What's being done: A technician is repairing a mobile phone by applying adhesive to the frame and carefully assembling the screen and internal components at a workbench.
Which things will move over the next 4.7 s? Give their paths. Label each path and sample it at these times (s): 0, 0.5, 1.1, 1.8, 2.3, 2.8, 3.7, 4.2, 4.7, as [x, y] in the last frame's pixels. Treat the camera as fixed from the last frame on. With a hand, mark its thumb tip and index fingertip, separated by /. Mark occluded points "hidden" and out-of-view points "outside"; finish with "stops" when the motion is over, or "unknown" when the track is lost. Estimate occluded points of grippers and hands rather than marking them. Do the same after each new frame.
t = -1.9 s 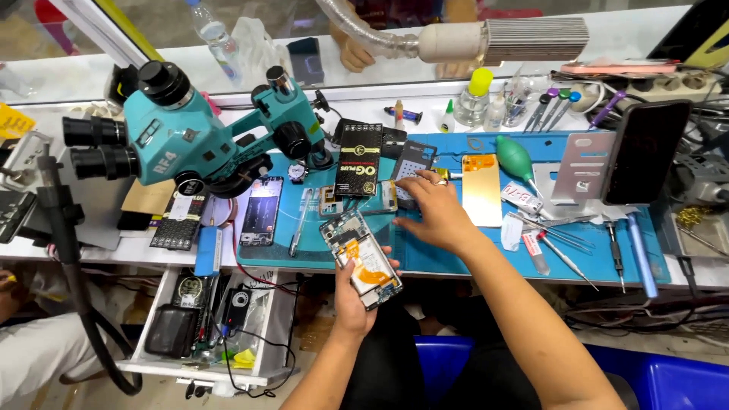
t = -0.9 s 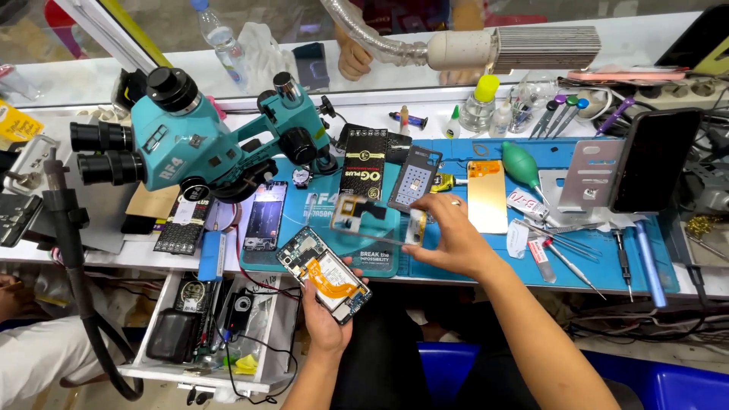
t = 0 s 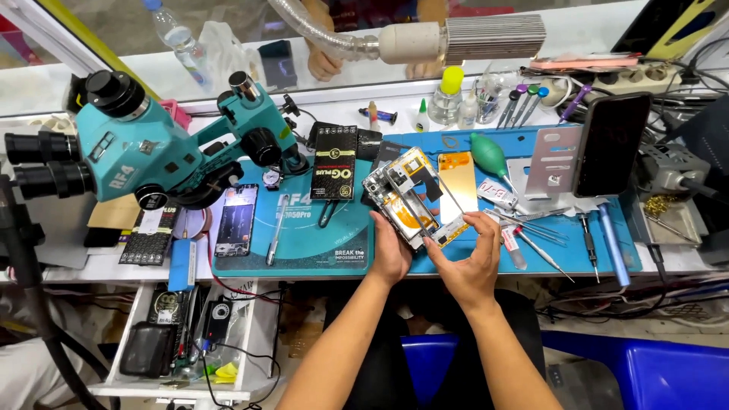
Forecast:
opened smartphone with new screen: [401, 212] [406, 207] [408, 207] [403, 205] [408, 208] [428, 227] [424, 221] [404, 203] [407, 212]
phone midframe: [424, 199] [408, 203] [406, 205] [402, 204] [406, 207] [426, 227] [421, 221] [403, 202] [406, 211]
left hand: [370, 212]/[406, 189] [372, 216]/[403, 187] [386, 208]/[405, 190] [381, 203]/[400, 183] [383, 203]/[413, 191] [413, 212]/[443, 209] [406, 207]/[440, 206] [392, 206]/[411, 194] [411, 213]/[408, 200]
right hand: [427, 239]/[466, 218] [412, 244]/[447, 222] [404, 248]/[442, 220] [439, 216]/[428, 246] [449, 219]/[436, 253] [448, 174]/[444, 198] [447, 182]/[455, 170] [420, 246]/[413, 228] [425, 222]/[429, 209]

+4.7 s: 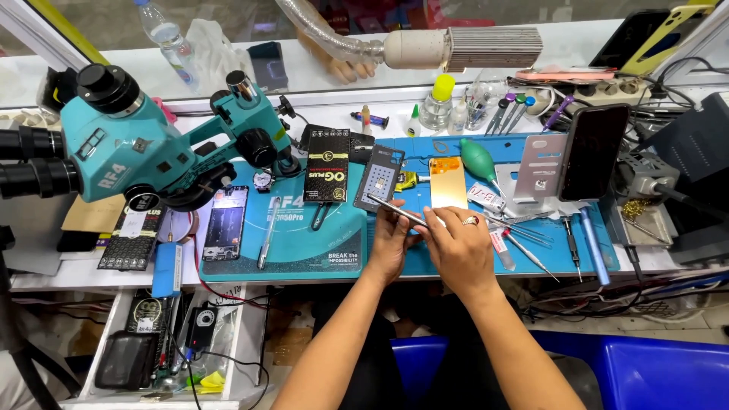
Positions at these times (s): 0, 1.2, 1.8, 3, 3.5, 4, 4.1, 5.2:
opened smartphone with new screen: [401, 213] [409, 222] [436, 235] [444, 233] [430, 235] [416, 231] [412, 233] [406, 238]
left hand: [404, 214]/[400, 202] [391, 217]/[409, 204] [424, 224]/[441, 211] [433, 217]/[448, 214] [436, 223]/[434, 222] [422, 227]/[421, 222] [416, 225]/[415, 221] [407, 218]/[388, 215]
right hand: [420, 223]/[424, 210] [435, 238]/[441, 234] [438, 237]/[441, 235] [466, 231]/[451, 228] [447, 239]/[439, 226] [428, 236]/[426, 222] [422, 234]/[423, 222] [425, 248]/[432, 237]

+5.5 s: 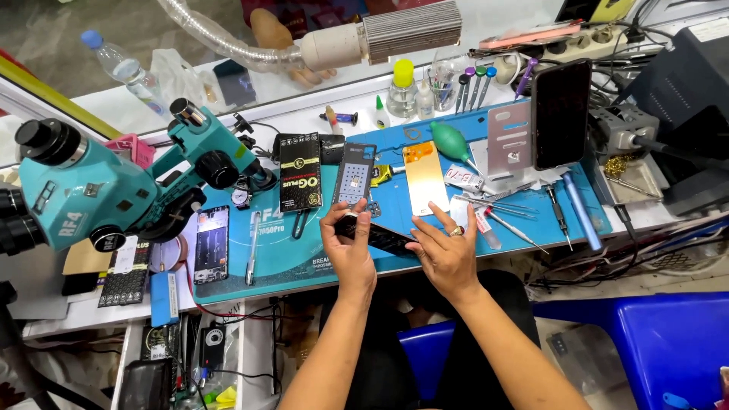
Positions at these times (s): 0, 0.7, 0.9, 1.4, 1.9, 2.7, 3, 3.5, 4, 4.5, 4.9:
opened smartphone with new screen: [377, 236] [401, 254] [422, 267] [409, 233] [405, 226] [398, 218] [401, 219] [401, 219] [402, 219] [384, 214] [398, 215]
phone midframe: hidden [401, 252] [422, 267] [409, 233] [405, 226] hidden hidden hidden hidden hidden hidden
left hand: [363, 214]/[347, 214] [404, 268]/[384, 267] [455, 311]/[454, 324] [409, 236]/[410, 221] [408, 231]/[407, 216] [387, 226]/[369, 204] [389, 227]/[372, 204] [389, 228]/[373, 203] [390, 228]/[373, 204] [405, 235]/[368, 195] [421, 237]/[375, 192]
right hand: [403, 244]/[410, 233] [435, 263]/[404, 267] [446, 254]/[421, 249] [425, 224]/[423, 214] [421, 234]/[393, 212] [418, 228]/[424, 200] [417, 232]/[423, 200] [418, 233]/[421, 203] [419, 233]/[421, 204] [398, 239]/[398, 212] [417, 214]/[413, 218]

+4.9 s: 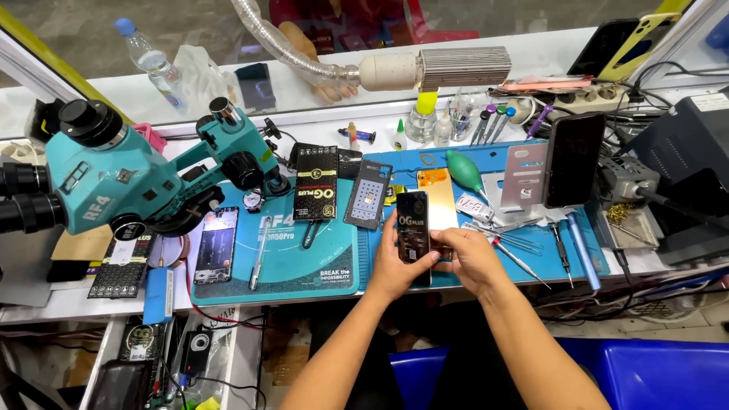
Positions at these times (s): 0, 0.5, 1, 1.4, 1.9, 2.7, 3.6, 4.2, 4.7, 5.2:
opened smartphone with new screen: [413, 233] [414, 235] [415, 235] [415, 236] [413, 236] [392, 232] [393, 227] stops
flat metal pry tool with red label: [493, 260] [493, 260] [493, 260] [493, 260] [493, 260] [493, 260] [513, 253] [477, 244] [471, 253] [456, 258]
left hand: [435, 257]/[393, 208] [437, 259]/[395, 208] [435, 260]/[395, 208] [435, 261]/[396, 207] [434, 260]/[394, 209] [406, 242]/[392, 210] [415, 232]/[389, 221] [419, 230]/[382, 215] [420, 231]/[383, 216] [426, 234]/[385, 220]
right hand: [433, 234]/[428, 238] [432, 235]/[431, 242] [432, 237]/[434, 244] [431, 236]/[433, 246] [429, 235]/[430, 245] [522, 266]/[517, 260] [534, 256]/[523, 239] [439, 245]/[449, 243] [439, 250]/[451, 248] [435, 249]/[449, 261]

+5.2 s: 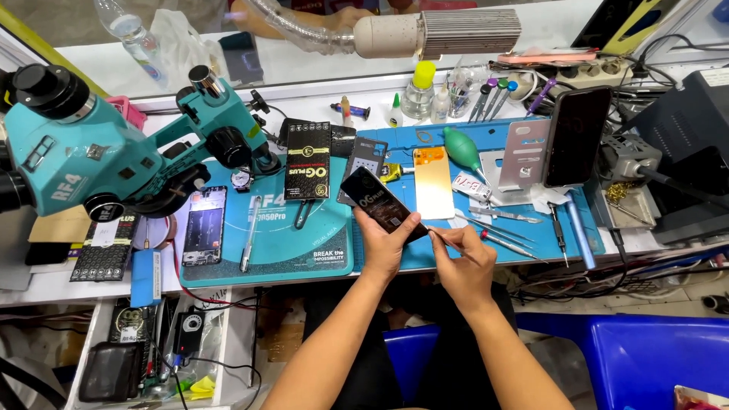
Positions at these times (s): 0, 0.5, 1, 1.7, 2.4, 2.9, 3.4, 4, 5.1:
opened smartphone with new screen: [384, 206] [381, 206] [381, 205] [378, 204] [383, 205] [387, 206] [383, 202] [397, 204] [427, 218]
flat metal pry tool with red label: [453, 240] [453, 239] [441, 245] [429, 249] [454, 266] [455, 215] [414, 236] [520, 269] [484, 293]
left hand: [422, 215]/[379, 201] [423, 212]/[381, 202] [405, 206]/[375, 196] [403, 208]/[372, 198] [402, 206]/[373, 195] [403, 206]/[379, 197] [413, 210]/[386, 199] [414, 220]/[381, 195] [451, 233]/[430, 177]
right hand: [431, 231]/[446, 243] [427, 224]/[441, 236] [417, 225]/[430, 243] [415, 221]/[422, 240] [433, 228]/[443, 244] [424, 209]/[434, 213] [413, 211]/[415, 227] [490, 245]/[501, 248] [431, 298]/[441, 294]

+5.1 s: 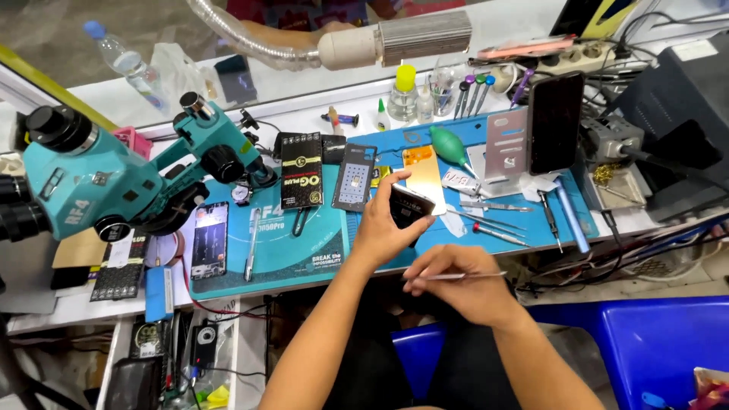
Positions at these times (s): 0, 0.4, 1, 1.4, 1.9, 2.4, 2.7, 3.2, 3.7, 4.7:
opened smartphone with new screen: [409, 210] [434, 218] [427, 217] [401, 219] [392, 217] [393, 219] [383, 220] [384, 219] [380, 216] [359, 212]
flat metal pry tool with red label: [461, 276] [485, 203] [439, 266] [485, 223] [462, 222] [463, 226] [427, 250] [460, 217] [439, 218] [398, 246]
left hand: [432, 223]/[409, 171] [455, 234]/[427, 208] [442, 225]/[427, 212] [429, 217]/[392, 204] [415, 215]/[380, 205] [422, 218]/[383, 209] [410, 215]/[378, 212] [400, 204]/[364, 204] [395, 197]/[359, 201] [393, 196]/[359, 207]
right hand: [413, 284]/[422, 280] [444, 203]/[459, 202] [428, 229]/[428, 228] [436, 210]/[454, 215] [416, 212]/[433, 217] [416, 212]/[433, 217] [404, 214]/[410, 230] [413, 205]/[432, 215] [399, 211]/[413, 216] [389, 212]/[391, 225]

